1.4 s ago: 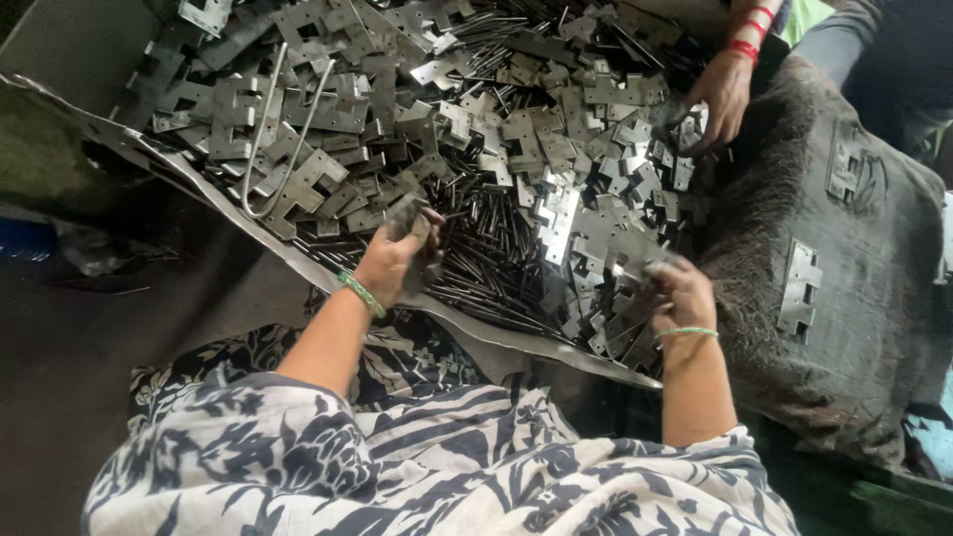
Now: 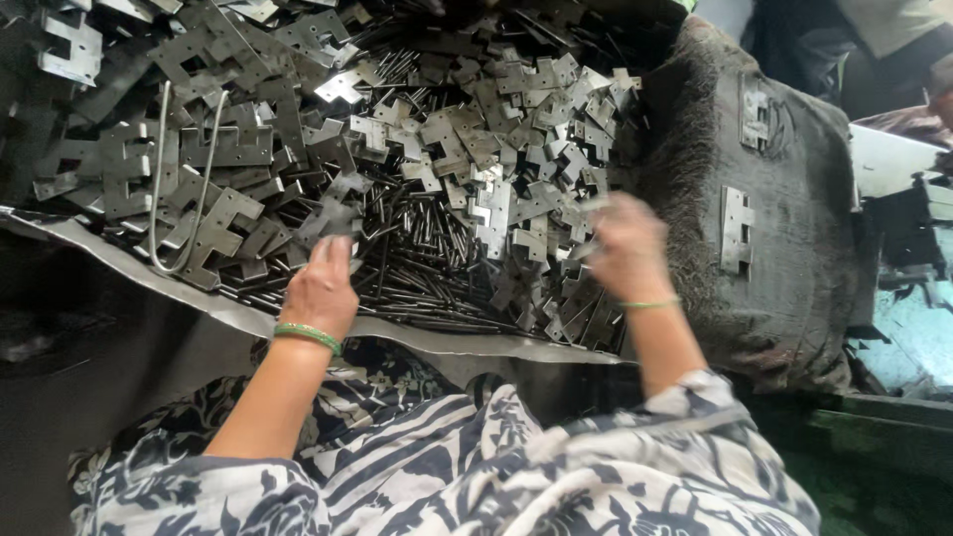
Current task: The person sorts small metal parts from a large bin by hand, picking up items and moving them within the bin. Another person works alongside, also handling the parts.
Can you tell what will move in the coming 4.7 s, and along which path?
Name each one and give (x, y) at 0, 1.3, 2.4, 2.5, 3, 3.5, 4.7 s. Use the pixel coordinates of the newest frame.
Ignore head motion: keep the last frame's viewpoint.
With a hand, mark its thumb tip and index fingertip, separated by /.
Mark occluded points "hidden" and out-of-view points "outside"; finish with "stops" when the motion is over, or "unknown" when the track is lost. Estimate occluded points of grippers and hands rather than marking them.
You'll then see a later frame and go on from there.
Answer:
notched steel hinge leaf: (331, 220) (387, 251) (566, 265) (698, 233) (719, 249) stops
notched steel hinge leaf: (593, 238) (579, 272) (566, 265) (698, 233) (719, 249) stops
notched steel hinge leaf: hidden hidden hidden hidden (362, 235) (238, 253) (371, 305)
notched steel hinge leaf: hidden hidden hidden hidden hidden (488, 237) (390, 314)
left hand: (343, 266)/(343, 244) (372, 289)/(374, 248) (357, 275)/(349, 234) (325, 262)/(327, 229) (357, 257)/(360, 243) (264, 263)/(262, 228) (404, 277)/(421, 266)
right hand: (600, 243)/(602, 216) (594, 253)/(582, 248) (604, 271)/(598, 239) (687, 250)/(695, 219) (598, 239)/(582, 209) (556, 265)/(534, 247) (453, 330)/(441, 288)

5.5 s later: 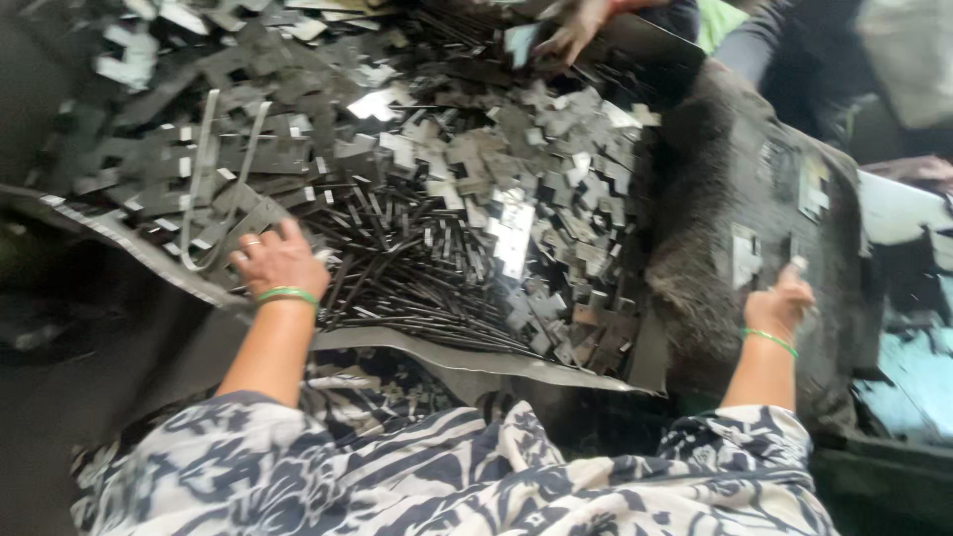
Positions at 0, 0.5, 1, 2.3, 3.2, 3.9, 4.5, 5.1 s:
notched steel hinge leaf: (789, 256) (767, 286) (767, 286) (767, 286) hidden hidden hidden hidden
notched steel hinge leaf: (789, 256) (767, 286) (767, 286) (767, 286) hidden hidden hidden hidden
notched steel hinge leaf: hidden (421, 280) (404, 253) (393, 306) (393, 306) (393, 306) (418, 287) (357, 244)
notched steel hinge leaf: hidden hidden (559, 288) (549, 308) (564, 288) (439, 317) (761, 233) (734, 273)
notched steel hinge leaf: hidden hidden hidden (391, 240) (394, 247) (430, 309) (761, 233) (734, 273)
left hand: (317, 255)/(285, 228) (414, 291)/(418, 276) (376, 294)/(378, 272) (370, 251)/(371, 239) (369, 256)/(370, 251) (422, 287)/(454, 285) (410, 304)/(412, 268) (365, 243)/(368, 231)
right hand: (779, 287)/(800, 262) (573, 268)/(592, 250) (588, 285)/(586, 267) (591, 315)/(589, 296) (602, 303)/(601, 280) (474, 363)/(468, 318) (749, 268)/(775, 240) (493, 239)/(521, 229)

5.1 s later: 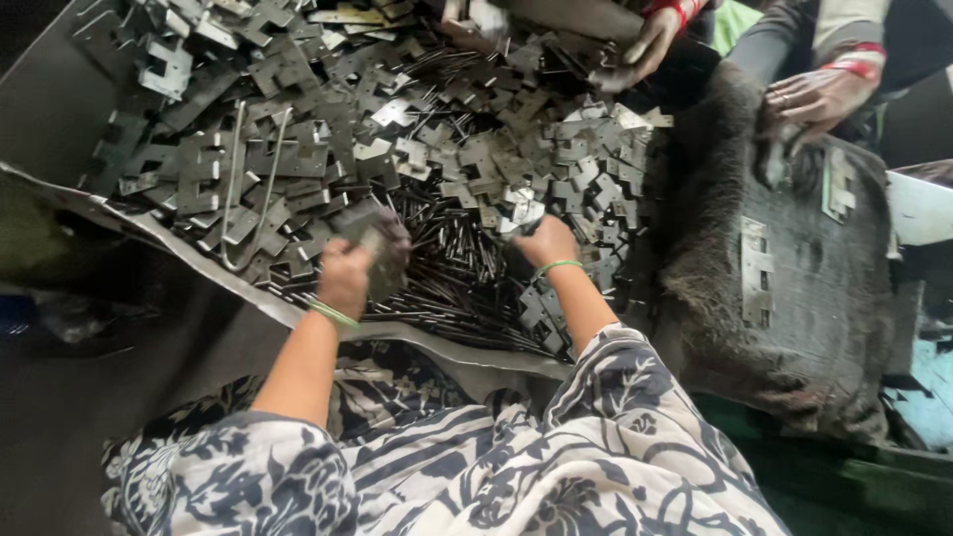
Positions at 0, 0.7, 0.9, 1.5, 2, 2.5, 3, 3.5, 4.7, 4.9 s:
notched steel hinge leaf: (372, 246) (428, 250) (368, 240) (455, 287) (785, 243) (762, 266) stops
notched steel hinge leaf: (521, 216) (554, 252) (600, 282) (476, 292) (786, 243) (762, 266) stops
notched steel hinge leaf: hidden hidden hidden hidden (320, 249) (406, 269) (359, 242) (381, 287) (587, 275) (636, 279)
notched steel hinge leaf: hidden hidden hidden hidden hidden hidden (546, 315) (572, 300) (587, 275) (636, 279)
left hand: (383, 245)/(386, 234) (392, 267)/(389, 251) (374, 264)/(372, 253) (456, 302)/(452, 294) (323, 270)/(311, 244) (381, 266)/(382, 247) (371, 259)/(365, 229) (361, 299)/(361, 284) (388, 292)/(351, 250) (350, 295)/(330, 252)
right hand: (510, 240)/(537, 229) (558, 279)/(558, 255) (590, 285)/(587, 263) (515, 317)/(496, 281) (776, 278)/(804, 245) (555, 332)/(569, 297) (563, 335)/(565, 305) (614, 278)/(608, 263) (588, 308)/(569, 271) (619, 309)/(617, 272)

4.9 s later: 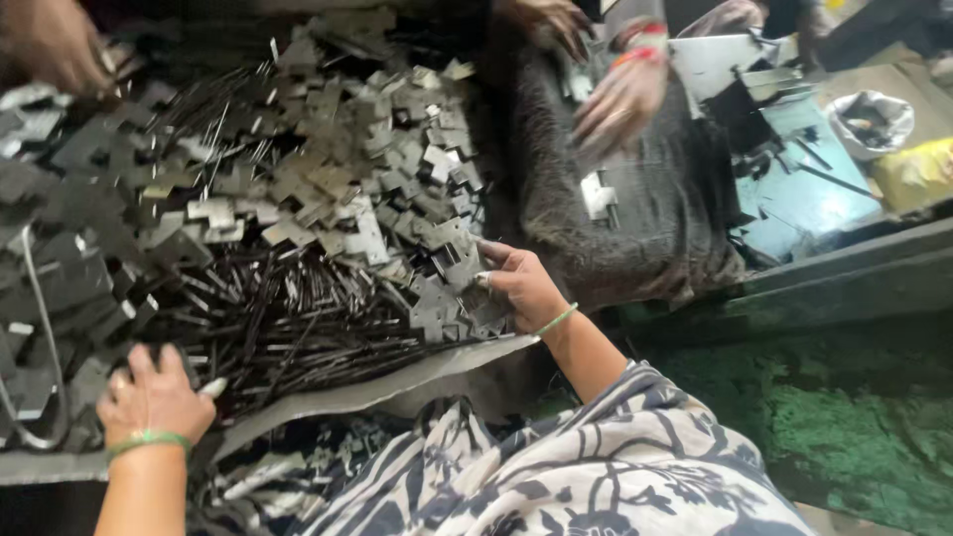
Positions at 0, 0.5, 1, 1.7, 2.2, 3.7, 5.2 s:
notched steel hinge leaf: (454, 256) (594, 155) (587, 199) (587, 199) (587, 199) hidden hidden
notched steel hinge leaf: (454, 256) (594, 155) (587, 199) (587, 199) (587, 199) hidden hidden
notched steel hinge leaf: hidden (196, 383) (59, 412) (222, 339) (290, 394) (595, 197) (595, 197)
notched steel hinge leaf: hidden hidden hidden (464, 264) (299, 395) (595, 197) (595, 197)
notched steel hinge leaf: hidden hidden hidden hidden hidden (245, 347) (254, 381)
left hand: (217, 388)/(169, 355) (214, 372)/(206, 362) (0, 407)/(24, 381) (263, 351)/(265, 324) (293, 355)/(329, 344) (255, 356)/(247, 337) (253, 380)/(259, 372)
right hand: (480, 279)/(467, 243) (597, 191)/(596, 155) (499, 298)/(471, 281) (469, 249)/(452, 221) (344, 372)/(303, 313) (500, 310)/(467, 295) (439, 305)/(423, 285)

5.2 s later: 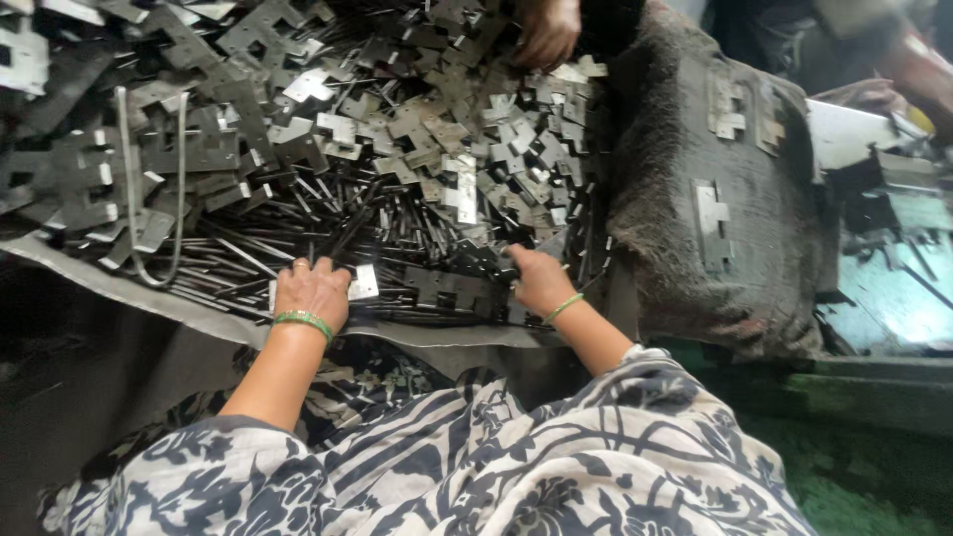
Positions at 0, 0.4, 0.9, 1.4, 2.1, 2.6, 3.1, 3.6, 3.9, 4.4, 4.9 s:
U-shaped metal rod: (153, 191) (153, 191) (153, 191) (153, 191) (153, 191) (153, 191) (61, 92) outside outside (249, 207) (114, 141)
notched steel hinge leaf: (335, 286) (191, 245) (368, 281) (495, 244) hidden hidden hidden hidden hidden hidden hidden
notched steel hinge leaf: (499, 261) (550, 235) (476, 241) (495, 244) hidden hidden hidden hidden hidden hidden hidden
left hand: (336, 285)/(341, 280) (230, 235)/(234, 231) (364, 275)/(379, 253) (385, 279)/(418, 269) (53, 365)/(73, 344) outside outside/(9, 378) (13, 417)/(53, 369) (20, 415)/(59, 368) (19, 436)/(42, 383) (42, 416)/(68, 373)
right hand: (518, 278)/(509, 255) (590, 225)/(591, 198) (478, 261)/(479, 194) (518, 271)/(506, 240) (616, 185)/(614, 167) (113, 192)/(152, 129) (173, 165)/(198, 75) (112, 77)/(106, 10) (123, 81)/(112, 11) (386, 242)/(340, 165) (256, 173)/(229, 113)

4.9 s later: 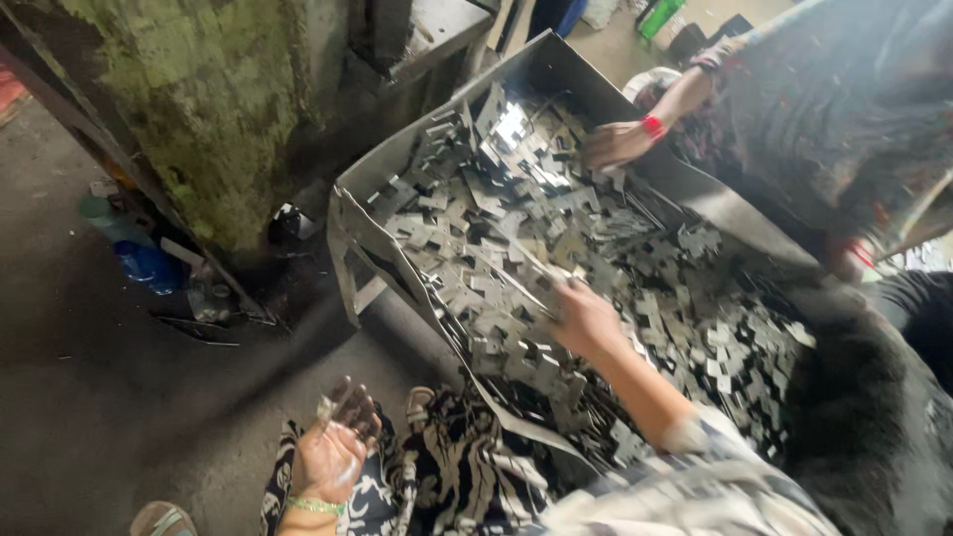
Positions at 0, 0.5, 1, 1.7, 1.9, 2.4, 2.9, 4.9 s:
U-shaped metal rod: (524, 278) (447, 201) (595, 330) (493, 285) (518, 300) (626, 360) (664, 394) hidden
left hand: (326, 409)/(346, 386) (321, 409)/(329, 410) (328, 405)/(347, 380) (315, 399)/(335, 378) (318, 393)/(337, 370) (313, 392)/(332, 367) (298, 392)/(318, 373) (395, 354)/(400, 351)
right hand: (546, 320)/(554, 279) (470, 252)/(467, 208) (645, 380)/(634, 319) (521, 320)/(512, 272) (564, 337)/(570, 322) (657, 422)/(660, 383) (659, 428)/(680, 400) unknown

